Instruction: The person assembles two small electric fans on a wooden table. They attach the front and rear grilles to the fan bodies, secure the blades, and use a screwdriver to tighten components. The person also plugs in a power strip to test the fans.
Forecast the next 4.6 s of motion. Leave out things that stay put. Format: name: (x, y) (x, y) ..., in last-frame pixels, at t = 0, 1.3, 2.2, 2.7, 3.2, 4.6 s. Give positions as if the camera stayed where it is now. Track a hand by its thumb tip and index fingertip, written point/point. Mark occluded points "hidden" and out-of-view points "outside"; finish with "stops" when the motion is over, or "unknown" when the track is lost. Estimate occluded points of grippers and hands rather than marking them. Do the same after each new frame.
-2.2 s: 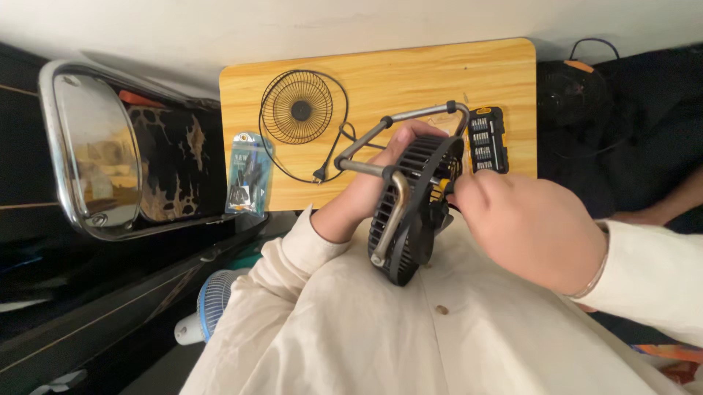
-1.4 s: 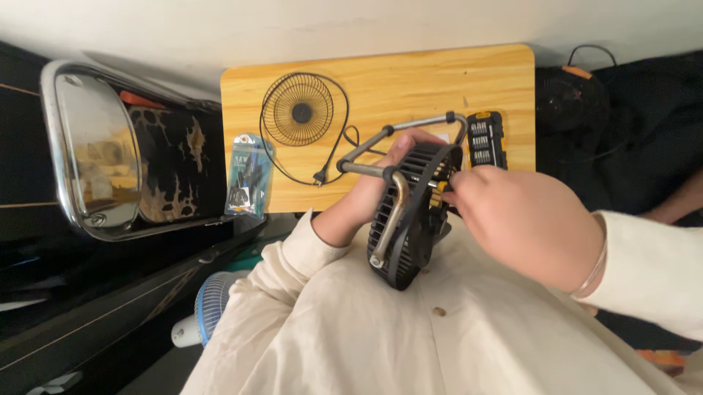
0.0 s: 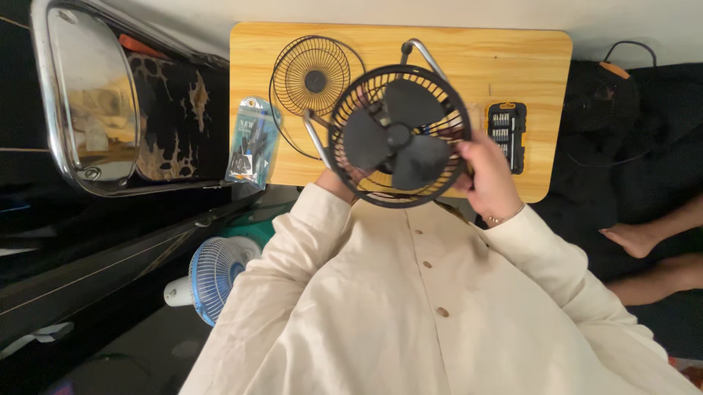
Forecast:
small black desk fan with metal stand: (398, 136) (410, 122) (396, 112) (396, 112) (396, 112) (412, 107)
round black fan grille: (312, 77) (312, 77) (312, 77) (312, 77) (291, 25) (455, 55)
black and yellow screwdriver: hidden (480, 84) (460, 102) (440, 68) (440, 69) (457, 74)
left hand: (371, 105)/(395, 103) (376, 129)/(375, 123) (354, 123)/(355, 128) (315, 141)/(313, 128) (306, 113)/(305, 103) (407, 102)/(376, 87)
right hand: (467, 144)/(448, 136) (470, 85)/(466, 90) (456, 118)/(454, 106) (446, 77)/(445, 66) (445, 79)/(450, 63) (432, 99)/(443, 84)

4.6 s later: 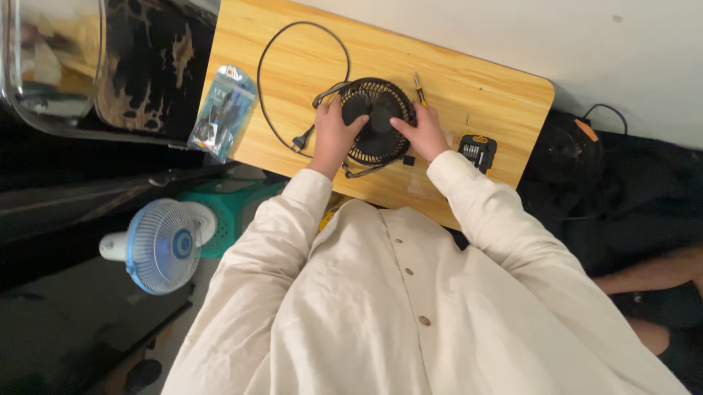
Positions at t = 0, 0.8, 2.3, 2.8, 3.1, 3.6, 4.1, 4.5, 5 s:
small black desk fan with metal stand: (373, 123) (367, 127) (360, 139) (357, 134) (358, 122) (375, 137) (360, 135) (353, 121) (367, 125)
round black fan grille: (377, 120) (370, 125) (358, 140) (355, 137) (356, 123) (375, 135) (360, 132) (351, 121) (367, 125)
left hand: (366, 118)/(337, 95) (349, 127)/(330, 116) (329, 148)/(326, 131) (325, 146)/(323, 127) (325, 136)/(325, 124) (336, 142)/(328, 139) (321, 119)/(337, 117) (311, 122)/(318, 106) (316, 126)/(323, 107)
right hand: (393, 120)/(408, 105) (399, 107)/(396, 106) (393, 161)/(398, 134) (381, 153)/(396, 129) (387, 156)/(395, 135) (409, 142)/(411, 120) (448, 106)/(425, 104) (390, 141)/(382, 129) (404, 137)/(399, 118)

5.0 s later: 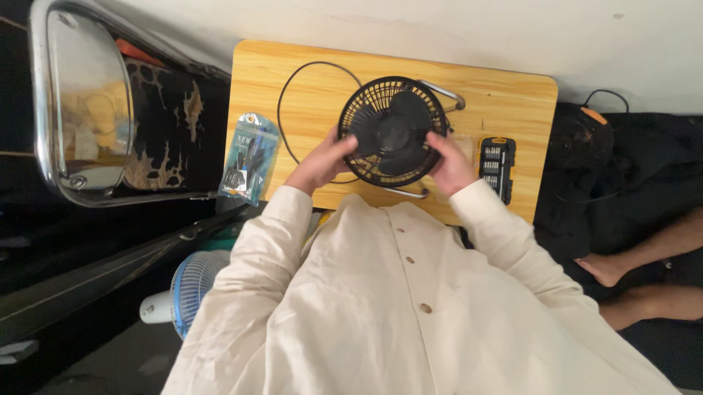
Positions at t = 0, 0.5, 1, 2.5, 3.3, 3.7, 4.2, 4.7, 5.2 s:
small black desk fan with metal stand: (393, 132) (385, 139) (389, 141) (418, 155) (438, 130) (371, 70) (250, 44) (252, 58) (256, 50)
round black fan grille: (393, 132) (385, 139) (393, 143) (412, 156) (431, 128) (372, 66) (247, 39) (247, 53) (251, 44)
left hand: (350, 136)/(351, 122) (356, 140)/(346, 122) (338, 129)/(348, 120) (397, 146)/(408, 129) (384, 104)/(418, 118) (272, 81)/(329, 80) (210, 53)/(210, 40) (221, 64)/(226, 71) (226, 73)/(221, 87)
right hand: (431, 135)/(423, 120) (417, 151)/(423, 126) (430, 139)/(418, 128) (472, 163)/(446, 149) (494, 140)/(459, 123) (412, 92)/(397, 79) (277, 54)/(283, 52) (261, 58)/(281, 66) (283, 55)/(303, 63)

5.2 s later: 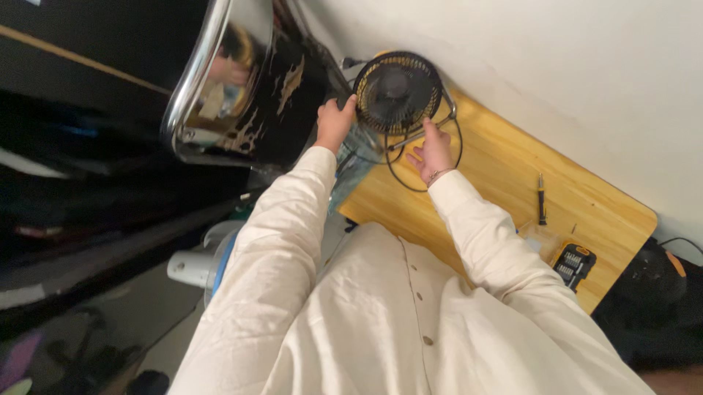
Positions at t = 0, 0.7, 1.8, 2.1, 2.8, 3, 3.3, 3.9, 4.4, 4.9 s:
small black desk fan with metal stand: (397, 94) (414, 102) hidden hidden hidden hidden hidden hidden hidden hidden
round black fan grille: (395, 88) (411, 97) hidden hidden hidden hidden hidden hidden hidden hidden
cream power strip: hidden hidden (403, 294) (403, 294) (403, 294) (373, 297) (386, 302) (386, 304) (390, 311) (391, 314)
left hand: (354, 98)/(337, 102) (346, 251)/(340, 244) (299, 385)/(299, 375) (305, 354)/(306, 347) (351, 325)/(351, 326) (362, 321)/(362, 321) (367, 322)/(365, 319) (381, 318)/(376, 316) (382, 313)/(378, 308) (381, 314)/(377, 309)
right hand: (425, 117)/(431, 126) (426, 196)/(427, 195) (398, 329)/(395, 327) (394, 318)/(393, 316) (390, 299)/(393, 294) (391, 299)/(392, 291) (398, 300)/(396, 291) (395, 315)/(396, 312) (405, 315)/(408, 314) (407, 325)/(410, 317)

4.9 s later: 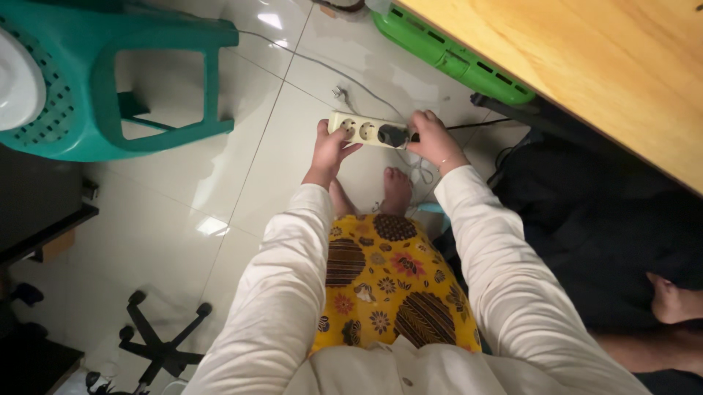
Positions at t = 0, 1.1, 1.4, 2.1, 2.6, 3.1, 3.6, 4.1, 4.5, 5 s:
cream power strip: (372, 133) (372, 132) (369, 133) (361, 124) (349, 107) stops
grey power plug with cord: hidden (412, 130) (411, 124) (388, 130) (310, 207) outside hidden hidden hidden hidden
white and blue desk fan: (16, 79) (16, 79) (16, 79) (16, 79) (16, 79) (16, 79) (16, 79) outside outside outside
left hand: (346, 130)/(338, 118) (346, 134)/(340, 128) (346, 138)/(339, 134) (352, 128)/(351, 131) (280, 174)/(304, 165) (125, 322)/(159, 284) outside outside outside outside
right hand: (407, 142)/(413, 124) (406, 139)/(408, 120) (404, 123)/(410, 112) (384, 132)/(384, 123) (297, 213)/(293, 195) outside unknown

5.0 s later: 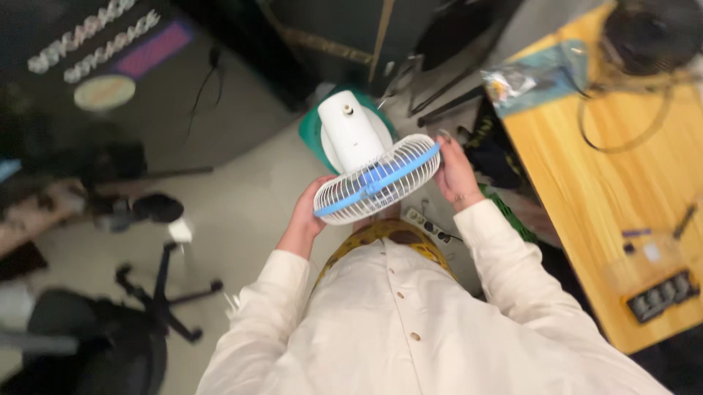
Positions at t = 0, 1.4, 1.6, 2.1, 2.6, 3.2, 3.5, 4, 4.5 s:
grey power plug with cord: (445, 138) outside outside outside outside (653, 312) (668, 313) (668, 313) hidden
white and blue desk fan: (372, 170) outside outside outside (668, 252) outside (695, 245) outside (690, 260)
left hand: (324, 179)/(337, 178) outside outside outside outside outside outside (674, 264)/(697, 243) (655, 246)/(676, 226)
right hand: (441, 138)/(433, 136) outside outside outside outside (652, 285)/(646, 281) outside outside outside

